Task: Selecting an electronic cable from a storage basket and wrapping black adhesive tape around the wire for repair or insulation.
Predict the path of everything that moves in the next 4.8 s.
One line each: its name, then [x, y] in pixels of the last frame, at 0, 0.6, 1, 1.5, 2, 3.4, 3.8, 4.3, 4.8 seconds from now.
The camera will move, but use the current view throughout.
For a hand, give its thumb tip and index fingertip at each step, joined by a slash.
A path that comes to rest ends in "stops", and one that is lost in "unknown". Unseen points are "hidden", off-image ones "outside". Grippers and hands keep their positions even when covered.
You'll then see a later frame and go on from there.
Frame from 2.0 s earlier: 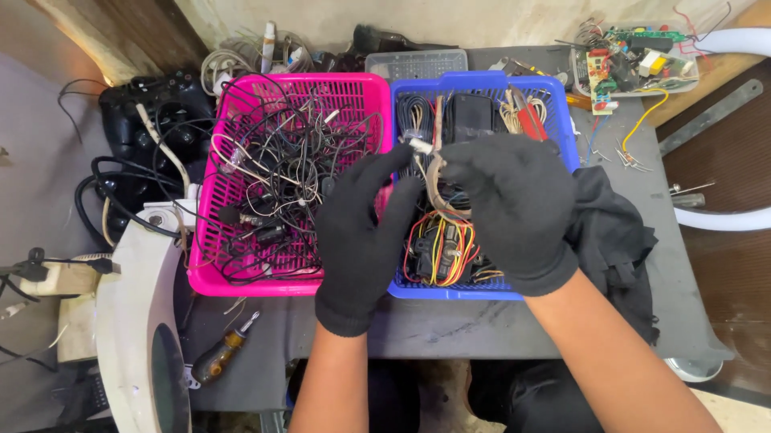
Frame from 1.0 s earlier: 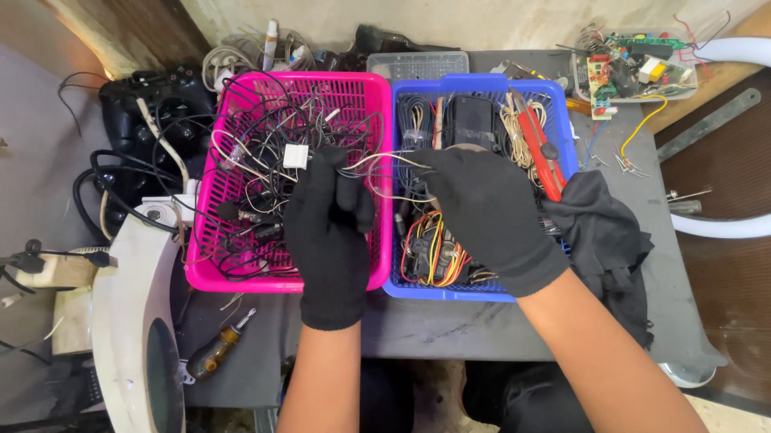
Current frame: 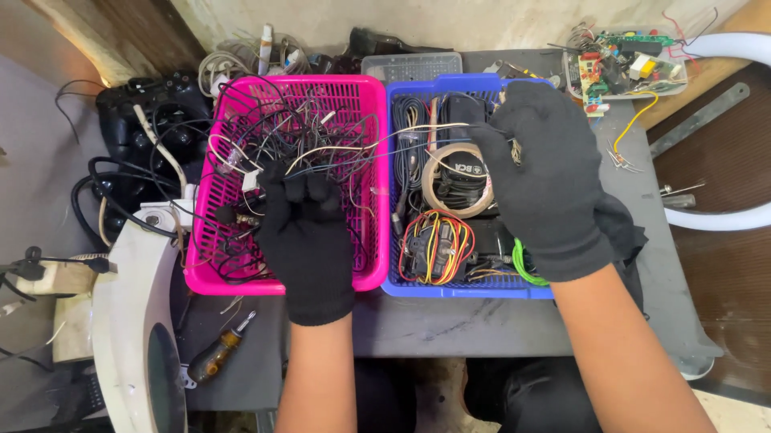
thin multi-wire cable with white connector: [379, 143] [390, 145] [379, 163] [391, 176] [386, 199] [364, 182] [362, 181] [327, 186] [357, 213]
left hand: [274, 189]/[276, 178] [289, 182]/[282, 173] [265, 181]/[258, 180] [307, 180]/[315, 197] [257, 185]/[261, 193] [202, 208]/[194, 198] [203, 209]/[196, 198] [216, 200]/[219, 198] [236, 217]/[239, 230]
right hand: [477, 128]/[495, 130] [519, 148]/[522, 162] [509, 116]/[509, 141] [455, 156]/[443, 126] [425, 194]/[460, 198] [529, 127]/[530, 132] [560, 122]/[529, 123] [537, 109]/[542, 84] [402, 218]/[410, 213]

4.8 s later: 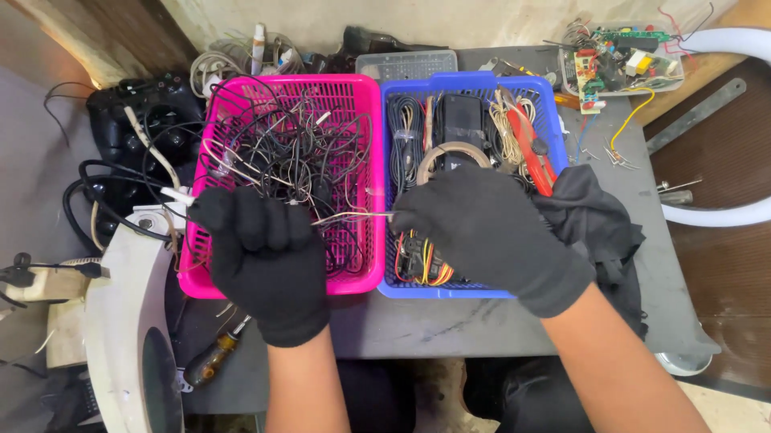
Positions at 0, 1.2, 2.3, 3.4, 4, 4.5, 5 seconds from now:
thin multi-wire cable with white connector: [349, 215] [331, 172] [430, 181] [423, 176] [410, 183] [414, 198] [400, 190]
black cloth: [600, 235] [600, 235] [600, 235] [624, 244] [562, 159] [494, 156] [465, 201]
left hand: [225, 222]/[228, 235] [427, 231]/[440, 166] [430, 193]/[424, 165] [421, 188]/[417, 180] [407, 201]/[418, 177] [421, 220]/[415, 236] [406, 207]/[413, 212]
right hand: [396, 220]/[405, 214] [454, 171]/[452, 175] [460, 166]/[455, 156] [653, 196]/[654, 198] [600, 139]/[564, 116] [507, 152]/[482, 143] [451, 237]/[485, 125]

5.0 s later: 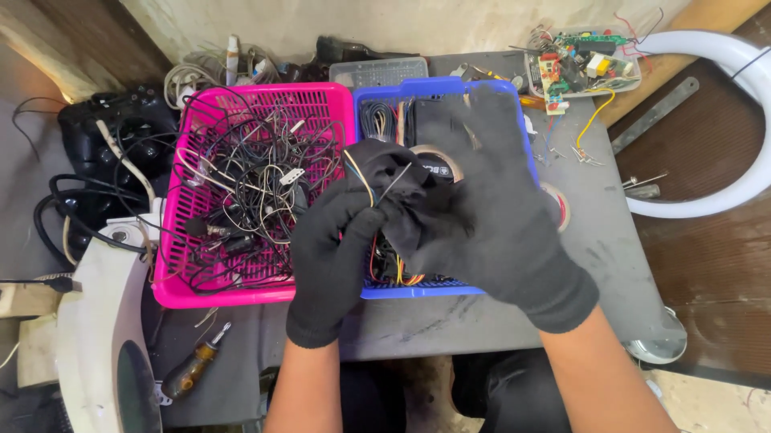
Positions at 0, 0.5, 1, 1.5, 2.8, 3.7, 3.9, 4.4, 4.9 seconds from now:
thin multi-wire cable with white connector: [369, 192] [345, 176] [374, 180] [408, 196] [418, 190] [389, 170] [394, 172] [424, 185] [421, 179]
black cloth: [416, 198] [460, 152] [410, 180] [446, 175] [442, 203] [476, 182] [413, 209] [437, 205] [454, 191]
left hand: [375, 208]/[382, 214] [351, 192]/[372, 183] [376, 204]/[387, 185] [393, 214]/[410, 194] [413, 199]/[416, 180] [380, 185]/[378, 180] [380, 190]/[382, 177] [409, 206]/[414, 190] [402, 197]/[401, 193]
right hand: [415, 235]/[441, 127] [463, 169]/[479, 118] [391, 209]/[416, 220] [442, 164]/[434, 169] [417, 164]/[417, 173] [522, 131]/[471, 131] [419, 179]/[408, 191] [429, 158]/[422, 180] [478, 136]/[465, 118]

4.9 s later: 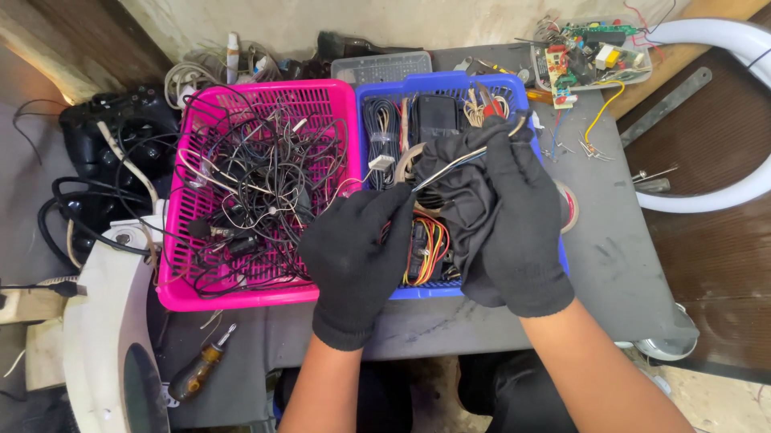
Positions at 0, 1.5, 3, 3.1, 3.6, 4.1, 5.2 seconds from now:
thin multi-wire cable with white connector: [429, 179] [404, 180] [408, 176] [410, 176] [424, 181] [412, 180] [425, 181]
black cloth: [464, 192] [430, 212] [434, 208] [434, 207] [446, 211] [435, 205] [453, 202]
left hand: [409, 197]/[408, 193] [399, 200]/[403, 194] [394, 194]/[400, 188] [396, 196]/[402, 192] [412, 199]/[416, 191] [405, 204]/[412, 193] [405, 188]/[412, 182]
right hand: [487, 134]/[474, 116] [414, 175]/[416, 194] [417, 183]/[412, 195] [417, 182]/[412, 199] [420, 183]/[415, 198] [428, 177]/[418, 183] [444, 163]/[427, 152]

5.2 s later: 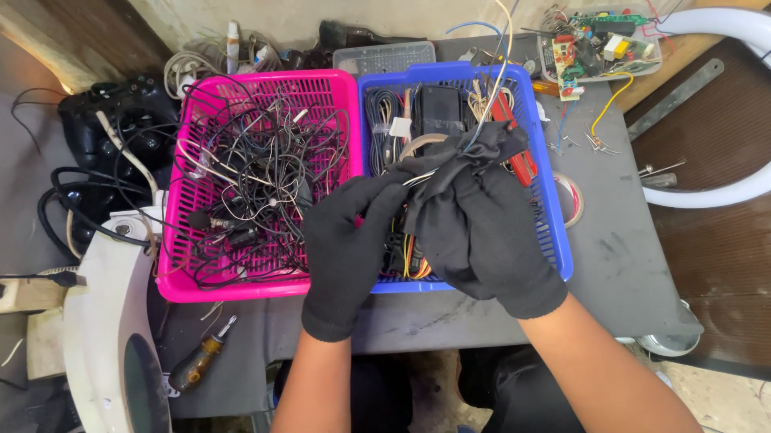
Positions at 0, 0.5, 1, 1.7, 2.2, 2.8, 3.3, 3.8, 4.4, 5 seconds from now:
thin multi-wire cable with white connector: [422, 177] [423, 172] [417, 173] [426, 167] [426, 174] [428, 173] [422, 183] [448, 145] [446, 144] [420, 182]
black cloth: [451, 198] [458, 191] [433, 206] [437, 203] [455, 190] [463, 187] [448, 198] [433, 193] [428, 196] [451, 194]
left hand: [401, 184]/[409, 177] [398, 183]/[402, 182] [401, 183]/[406, 182] [394, 182]/[407, 173] [411, 187]/[415, 186] [408, 186]/[414, 190] [417, 189]/[424, 182] [413, 194]/[413, 184] [405, 194]/[409, 180] [409, 191]/[407, 187]
right hand: [442, 159]/[424, 147] [473, 146]/[459, 141] [475, 145]/[465, 144] [437, 181]/[435, 191] [477, 150]/[458, 142] [481, 153]/[459, 158] [460, 158]/[442, 173] [423, 206]/[433, 194] [429, 176]/[429, 195] [430, 182]/[434, 202]

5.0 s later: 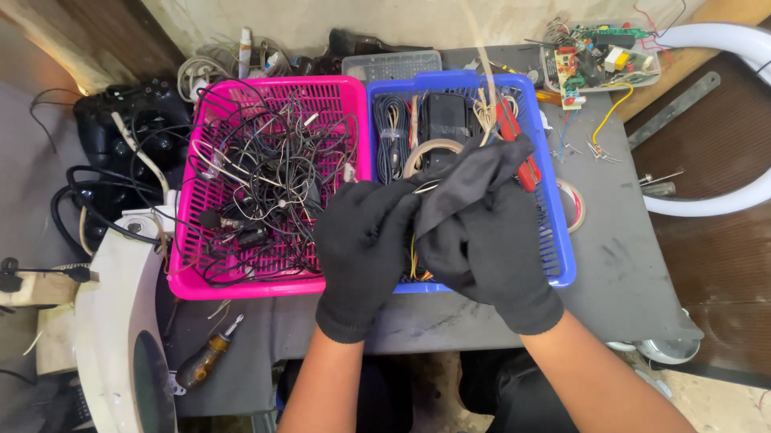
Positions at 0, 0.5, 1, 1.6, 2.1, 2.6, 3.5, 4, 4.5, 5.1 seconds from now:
thin multi-wire cable with white connector: [429, 186] [439, 184] [453, 174] [440, 190] [447, 180] [445, 169] [444, 190] [445, 196] [426, 201] [448, 184]
black cloth: [458, 198] [479, 190] [487, 187] [464, 205] [471, 198] [477, 194] [481, 203] [479, 205] [457, 223] [470, 211]
left hand: [419, 194]/[417, 190] [421, 196]/[419, 192] [338, 201]/[361, 162] [420, 200]/[426, 174] [428, 196]/[431, 164] [413, 191]/[416, 180] [430, 207]/[432, 183] [416, 208]/[429, 205] [384, 211]/[395, 210] [414, 207]/[412, 195]
right hand: [438, 187]/[441, 207] [450, 186]/[455, 207] [454, 185]/[461, 208] [438, 193]/[450, 217] [439, 193]/[452, 219] [446, 199]/[460, 226] [453, 194]/[464, 223] [451, 188]/[460, 215] [448, 185]/[455, 208] [465, 178]/[467, 198]

